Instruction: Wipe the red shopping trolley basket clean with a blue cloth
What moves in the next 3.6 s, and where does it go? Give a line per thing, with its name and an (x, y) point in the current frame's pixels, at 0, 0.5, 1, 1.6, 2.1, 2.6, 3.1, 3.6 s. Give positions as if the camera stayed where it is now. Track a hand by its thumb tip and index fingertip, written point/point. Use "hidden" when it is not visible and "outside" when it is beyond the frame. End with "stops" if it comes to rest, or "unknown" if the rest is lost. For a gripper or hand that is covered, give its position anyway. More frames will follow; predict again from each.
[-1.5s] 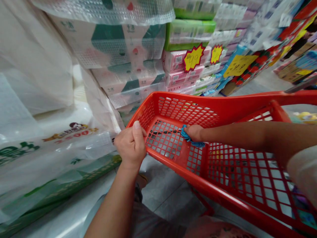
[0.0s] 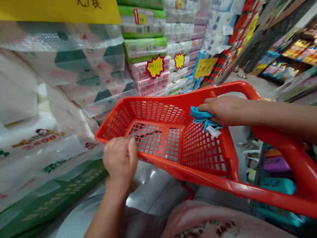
red shopping trolley: (181, 136) (189, 134) (195, 136) (200, 124) (197, 131) (191, 134) (192, 134) (193, 152)
blue cloth: (203, 118) (218, 113) (226, 136) outside (297, 144) (278, 159) (276, 236) (232, 159)
left hand: (135, 141)/(139, 147) (194, 164)/(194, 174) (168, 147)/(173, 157) (214, 221)/(189, 177) outside/(153, 203) (180, 212)/(173, 176) (192, 219)/(197, 184) outside/(188, 218)
right hand: (209, 121)/(203, 120) (224, 112)/(216, 109) unknown

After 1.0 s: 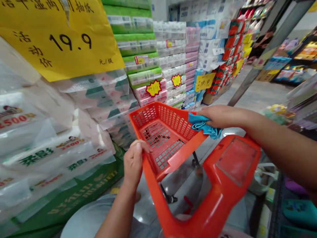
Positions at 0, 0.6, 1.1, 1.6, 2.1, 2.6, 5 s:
red shopping trolley: (173, 142) (169, 132) (166, 137) (160, 139) (153, 138) (158, 152) (164, 142)
blue cloth: (190, 141) (169, 205) (234, 144) (210, 155) (179, 198) (194, 159) (167, 163)
left hand: (140, 148)/(149, 158) (153, 192)/(154, 170) (103, 195)/(123, 183) (130, 182)/(134, 163) (132, 183)/(146, 169) (128, 201)/(137, 189) unknown

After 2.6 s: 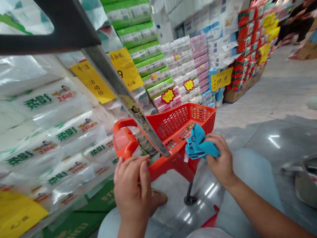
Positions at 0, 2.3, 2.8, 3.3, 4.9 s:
red shopping trolley: (168, 139) (173, 131) (173, 131) (173, 131) (176, 128)
blue cloth: (200, 144) (182, 155) (186, 158) (192, 150) hidden
right hand: (202, 150)/(199, 145) (184, 161)/(183, 150) (186, 158)/(186, 150) (188, 153)/(192, 144) unknown

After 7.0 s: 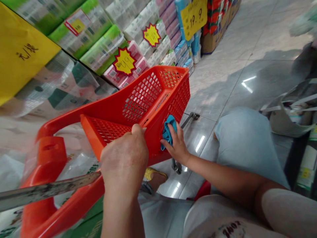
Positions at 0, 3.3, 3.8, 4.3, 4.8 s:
red shopping trolley: (135, 120) hidden hidden (138, 120) (140, 108)
blue cloth: (168, 132) hidden hidden hidden (190, 91)

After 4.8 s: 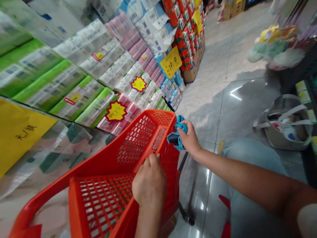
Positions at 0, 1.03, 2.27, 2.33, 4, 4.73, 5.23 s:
red shopping trolley: (130, 169) (131, 165) (135, 172) (136, 174) (124, 193) hidden hidden
blue cloth: (178, 133) (191, 149) (199, 134) (201, 135) (190, 159) (184, 169) (182, 174)
left hand: (156, 158)/(154, 166) (146, 167)/(142, 178) (182, 164)/(179, 168) (183, 167)/(180, 173) (143, 223)/outside unknown
right hand: (178, 133)/(179, 130) (190, 138)/(192, 137) (195, 130)/(191, 126) (195, 130)/(190, 127) (199, 168)/(192, 165) unknown

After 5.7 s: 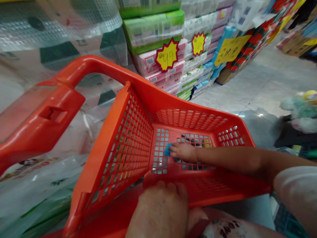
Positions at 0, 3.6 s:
red shopping trolley: (151, 145) (158, 145)
blue cloth: (169, 151) (129, 156)
left hand: (190, 211)/(178, 202) (162, 222)/(145, 213)
right hand: (175, 154)/(173, 154) (130, 168)/(125, 162)

